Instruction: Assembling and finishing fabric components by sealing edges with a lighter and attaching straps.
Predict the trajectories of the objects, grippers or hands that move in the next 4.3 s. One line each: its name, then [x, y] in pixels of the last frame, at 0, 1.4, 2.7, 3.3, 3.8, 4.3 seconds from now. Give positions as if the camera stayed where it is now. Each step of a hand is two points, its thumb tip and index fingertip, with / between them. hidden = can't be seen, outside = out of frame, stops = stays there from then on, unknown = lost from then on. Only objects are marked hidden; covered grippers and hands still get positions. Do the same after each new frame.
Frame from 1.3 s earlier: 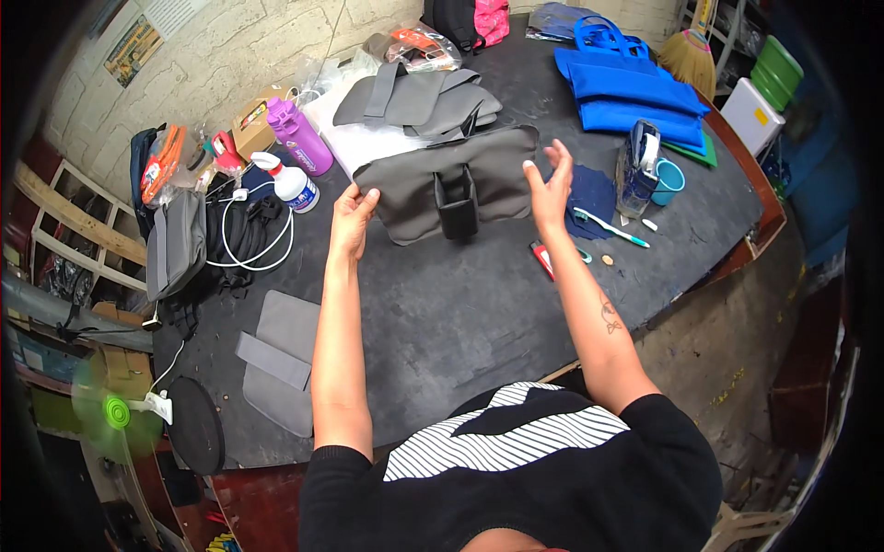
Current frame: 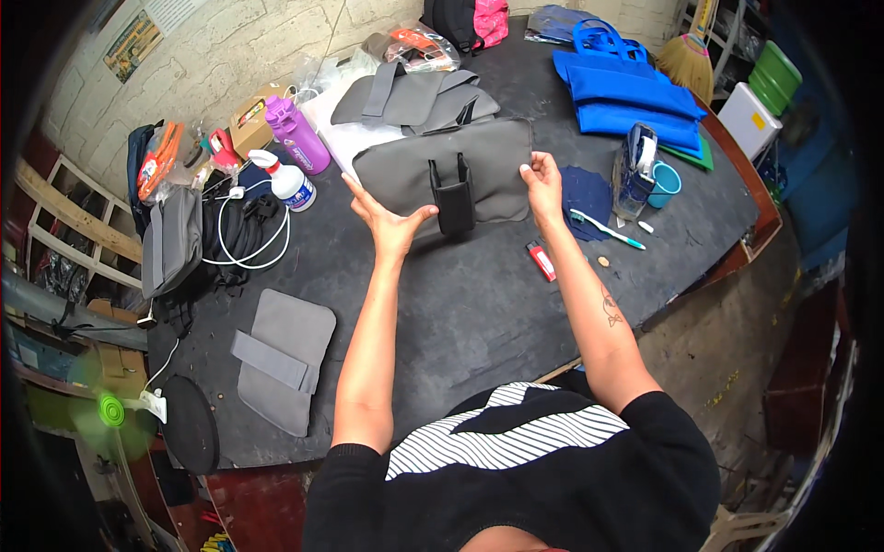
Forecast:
gray fabric panel with black pocket and straps: [445, 177] [452, 201] [455, 228] [464, 242] [463, 246] [475, 243]
small green-handled thread snips: hidden hidden [578, 211] [522, 168] [496, 170] [532, 155]
left hand: [441, 210]/[340, 178] [438, 149]/[446, 130] [467, 156]/[468, 144] [480, 153]/[473, 156] [477, 147]/[473, 153] [453, 163]/[457, 162]
right hand: [520, 166]/[523, 156] [526, 130]/[520, 129] [579, 200]/[577, 197] [506, 175]/[518, 157] [492, 174]/[504, 165] [507, 161]/[511, 153]

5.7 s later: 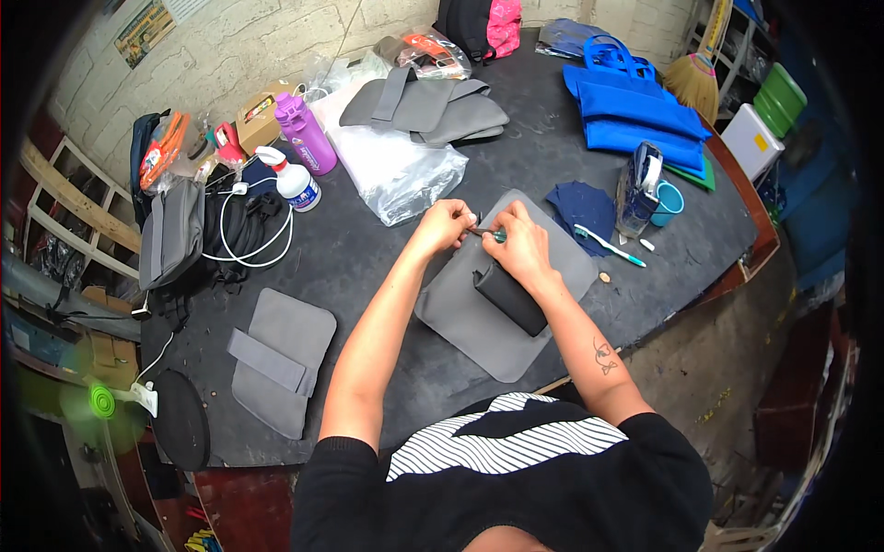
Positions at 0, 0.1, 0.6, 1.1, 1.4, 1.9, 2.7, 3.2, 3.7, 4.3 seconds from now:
gray fabric panel with black pocket and straps: [506, 286] [505, 286] [504, 285] [501, 298] [492, 278] [493, 269] [489, 272] [483, 265] [490, 264] [491, 266]
small green-handled thread snips: [490, 235] [491, 234] [492, 230] [497, 197] [490, 177] [474, 224] [559, 206] [569, 250] [443, 252] [426, 252]
left hand: [474, 217]/[470, 225] [472, 218]/[468, 226] [470, 214]/[468, 224] [454, 231]/[457, 236] [445, 236]/[442, 232] [450, 219]/[447, 222] [376, 231]/[370, 223] [402, 250]/[406, 254] [407, 243]/[408, 244] [403, 239]/[401, 239]
right hand: [488, 238]/[498, 232] [488, 237]/[498, 230] [487, 234]/[497, 226] [490, 209]/[490, 189] [478, 191]/[490, 170] [474, 228]/[480, 221] [544, 209]/[559, 203] [559, 256]/[572, 249] [446, 265]/[451, 251] [432, 260]/[435, 253]

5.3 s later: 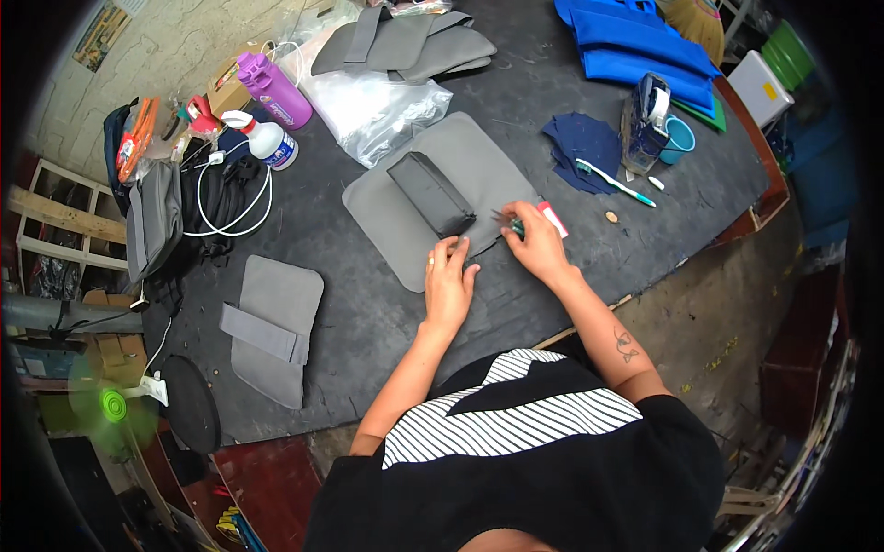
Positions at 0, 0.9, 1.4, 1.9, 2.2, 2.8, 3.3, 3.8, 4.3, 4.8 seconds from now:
small green-handled thread snips: [510, 224] [480, 259] [479, 258] [483, 257] [484, 254] [508, 247] [508, 246] [487, 254] [522, 239] [516, 243]
left hand: [470, 262]/[467, 249] [456, 256]/[455, 256] [457, 256]/[455, 257] [465, 255]/[466, 251] [463, 252]/[463, 250] [481, 249]/[481, 249] [480, 249]/[477, 243] [461, 240]/[465, 242] [481, 241]/[480, 238] [471, 232]/[470, 232]
right hand: [507, 229]/[509, 211] [483, 265]/[486, 253] [482, 266]/[487, 257] [488, 263]/[496, 255] [488, 258]/[499, 255] [509, 252]/[520, 248] [507, 253]/[520, 250] [490, 260]/[503, 256] [517, 243]/[531, 241] [510, 247]/[523, 241]

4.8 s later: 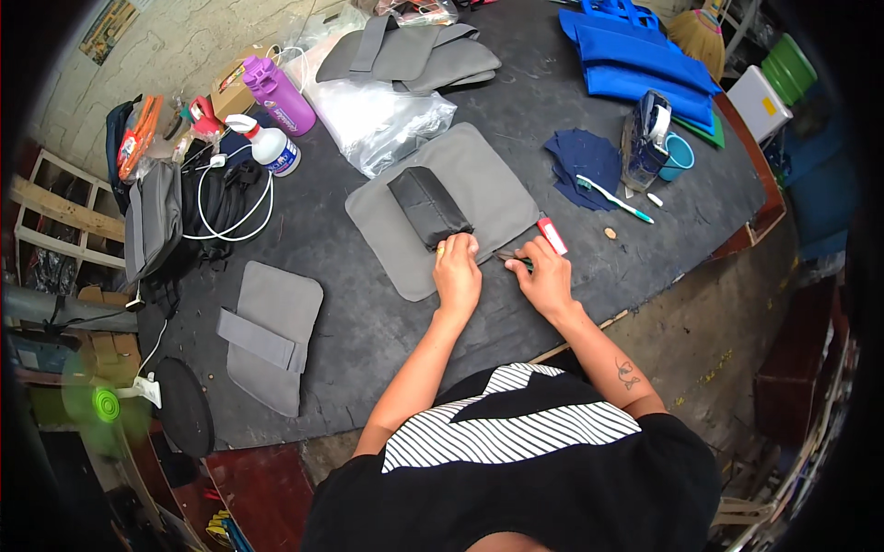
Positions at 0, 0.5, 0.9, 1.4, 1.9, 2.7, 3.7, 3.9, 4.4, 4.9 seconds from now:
gray fabric panel with black pocket and straps: [441, 210] [439, 208] [438, 210] [437, 209] [437, 209] [439, 206] [451, 146] [448, 207] [440, 206] [437, 205]
small green-handled thread snips: [517, 258] [529, 249] [507, 256] [565, 207] [504, 213] [490, 235] [535, 197] [535, 189] [526, 205] [512, 215]
left hand: [472, 246]/[472, 246] [489, 241]/[490, 242] [482, 238]/[484, 237] [538, 318]/[550, 294] [430, 210]/[390, 184] [430, 228]/[398, 197] [384, 122]/[373, 97] [427, 187]/[427, 168] [489, 237]/[479, 213] [478, 224]/[468, 217]
right hand: [511, 262]/[524, 257] [521, 254]/[534, 246] [505, 259]/[518, 255] [544, 203]/[560, 200] [495, 221]/[504, 208] [488, 235]/[497, 233] [520, 173]/[532, 174] [513, 187]/[523, 182] [503, 211]/[514, 209] [488, 218]/[496, 222]

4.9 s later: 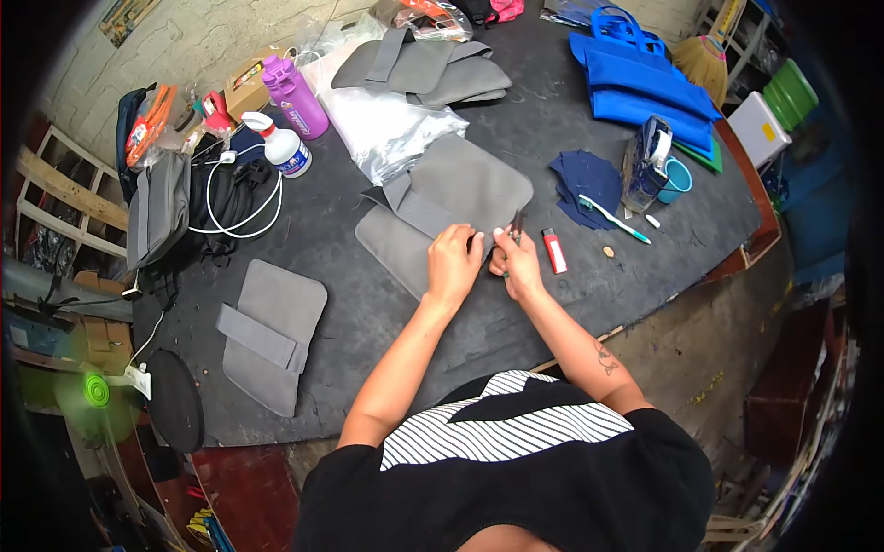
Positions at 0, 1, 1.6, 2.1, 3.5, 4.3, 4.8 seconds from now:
gray fabric panel with black pocket and straps: [443, 217] [469, 252] [448, 233] [421, 188] [446, 196] stops
small green-handled thread snips: [515, 230] [562, 247] [550, 228] hidden [525, 248] [476, 247] [474, 245]
left hand: [483, 237]/[474, 230] [317, 131]/[303, 112] [383, 188]/[380, 168] [371, 157]/[363, 125] [456, 241]/[459, 233] [455, 252]/[455, 248] [420, 244]/[422, 241]
right hand: [492, 232]/[499, 236] [535, 243]/[551, 234] [522, 239]/[534, 205] [559, 310]/[562, 309] [506, 253]/[514, 247] [482, 256]/[489, 248] [479, 251]/[483, 245]

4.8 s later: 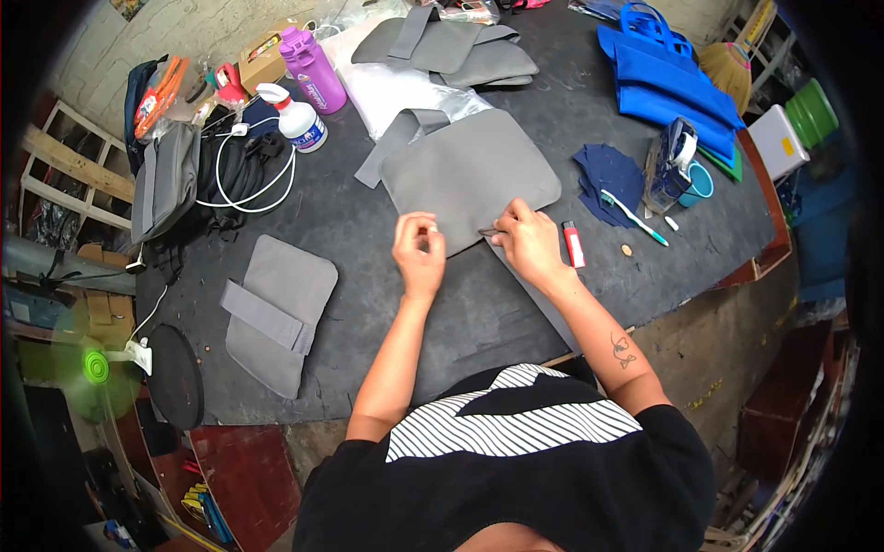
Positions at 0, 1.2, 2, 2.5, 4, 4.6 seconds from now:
gray fabric panel with black pocket and straps: [470, 182] [469, 180] [469, 180] [467, 178] [462, 190] [478, 236]
small green-handled thread snips: [493, 232] [468, 252] [519, 228] [534, 236] [554, 187] [550, 197]
left hand: [437, 227]/[440, 225] [448, 246]/[450, 246] [443, 230]/[447, 235] [510, 220]/[510, 220] [305, 279]/[295, 271] [521, 211]/[518, 187]
right hand: [497, 238]/[502, 232] [470, 258]/[480, 256] [505, 228]/[516, 218] [520, 245]/[532, 228] [531, 194]/[550, 180] [536, 208]/[555, 188]

